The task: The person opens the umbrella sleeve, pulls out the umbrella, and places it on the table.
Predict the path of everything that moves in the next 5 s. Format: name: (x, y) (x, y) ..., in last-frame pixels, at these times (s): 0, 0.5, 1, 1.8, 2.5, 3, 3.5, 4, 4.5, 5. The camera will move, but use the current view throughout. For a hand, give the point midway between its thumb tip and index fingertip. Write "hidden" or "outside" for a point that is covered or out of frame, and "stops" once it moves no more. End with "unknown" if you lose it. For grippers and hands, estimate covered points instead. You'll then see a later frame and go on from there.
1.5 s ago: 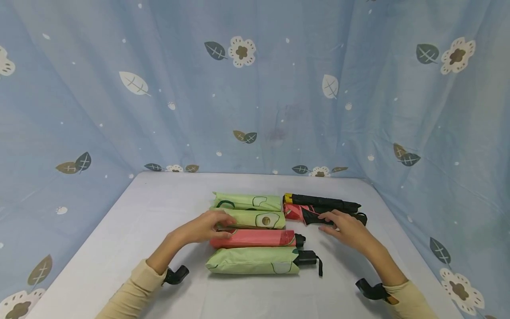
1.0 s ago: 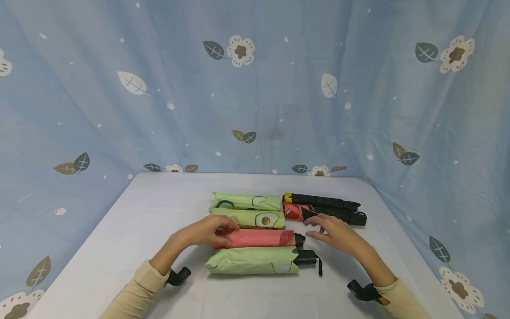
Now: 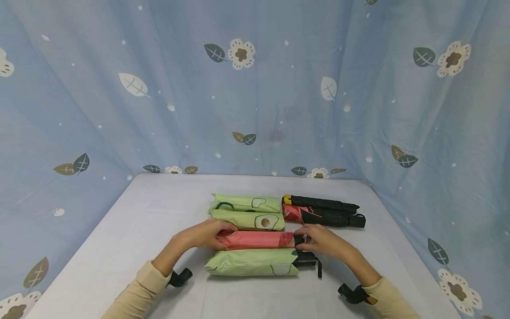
red umbrella sleeve: (254, 240) (255, 238) (256, 232) (256, 224) stops
black umbrella with yellow tip: (299, 240) (299, 238) (301, 231) (304, 223) (304, 221) (307, 225) (309, 222) (309, 227) (311, 223) (313, 223)
left hand: (231, 244) (232, 241) (230, 231) (231, 224) (234, 225) stops
right hand: (293, 244) (294, 242) (295, 234) (298, 225) (299, 224) (299, 226) (302, 224) (299, 229) (307, 226) (310, 226)

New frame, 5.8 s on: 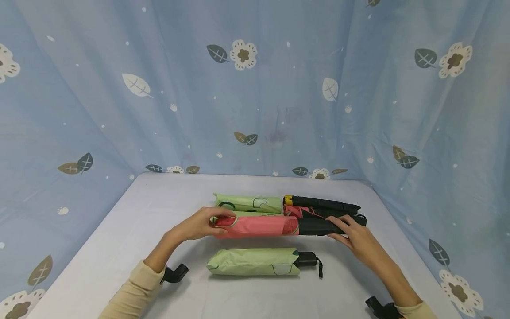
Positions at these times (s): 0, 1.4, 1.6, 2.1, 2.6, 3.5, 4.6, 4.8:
black umbrella with yellow tip: (320, 227) (330, 231) stops
left hand: (229, 228) (223, 228) (222, 229) (224, 229) (225, 226) (222, 224) (237, 262) (237, 264)
right hand: (329, 229) (358, 237) (362, 237) (361, 236) (355, 234) (350, 231) (310, 246) (306, 249)

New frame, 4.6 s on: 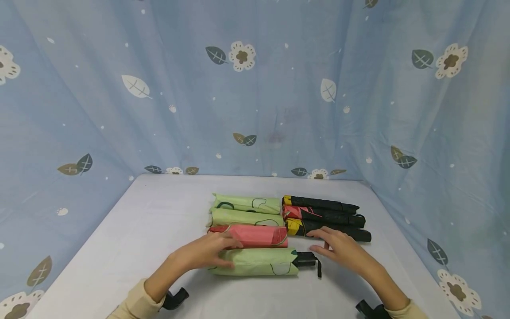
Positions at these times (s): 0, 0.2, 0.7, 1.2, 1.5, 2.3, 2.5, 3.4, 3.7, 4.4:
green avocado-print umbrella sleeve: (253, 261) (253, 262) (253, 261) (253, 260) (254, 260) (256, 251) (257, 250) (256, 241) stops
black umbrella with red tip: (305, 259) (305, 259) (305, 259) (304, 257) (304, 258) (307, 250) (307, 250) (309, 239) stops
left hand: (236, 262) (236, 263) (236, 265) (235, 267) (235, 265) (234, 253) (235, 250) (233, 243) (234, 243) (239, 243)
right hand: (308, 246) (305, 249) (299, 257) (298, 264) (299, 264) (302, 256) (302, 255) (308, 243) (309, 242) (305, 243)

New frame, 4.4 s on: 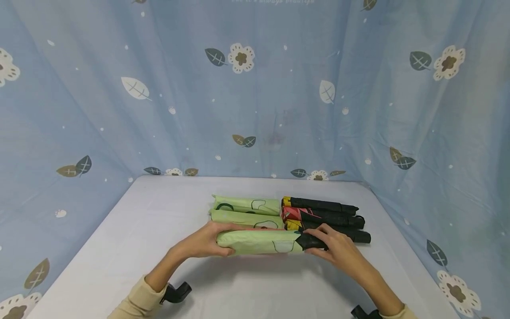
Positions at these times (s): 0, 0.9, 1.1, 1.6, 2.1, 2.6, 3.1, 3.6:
green avocado-print umbrella sleeve: (259, 242) (258, 240) (258, 240) (255, 240) (251, 240) (245, 242) (241, 250) (245, 255)
black umbrella with red tip: (312, 241) (315, 236) (316, 236) (318, 238) (321, 239) (328, 240) (335, 243) (338, 247)
left hand: (239, 244) (233, 242) (231, 243) (228, 243) (223, 242) (217, 245) (214, 251) (218, 251)
right hand: (305, 244) (316, 239) (318, 239) (325, 240) (336, 241) (354, 245) (365, 248) (368, 251)

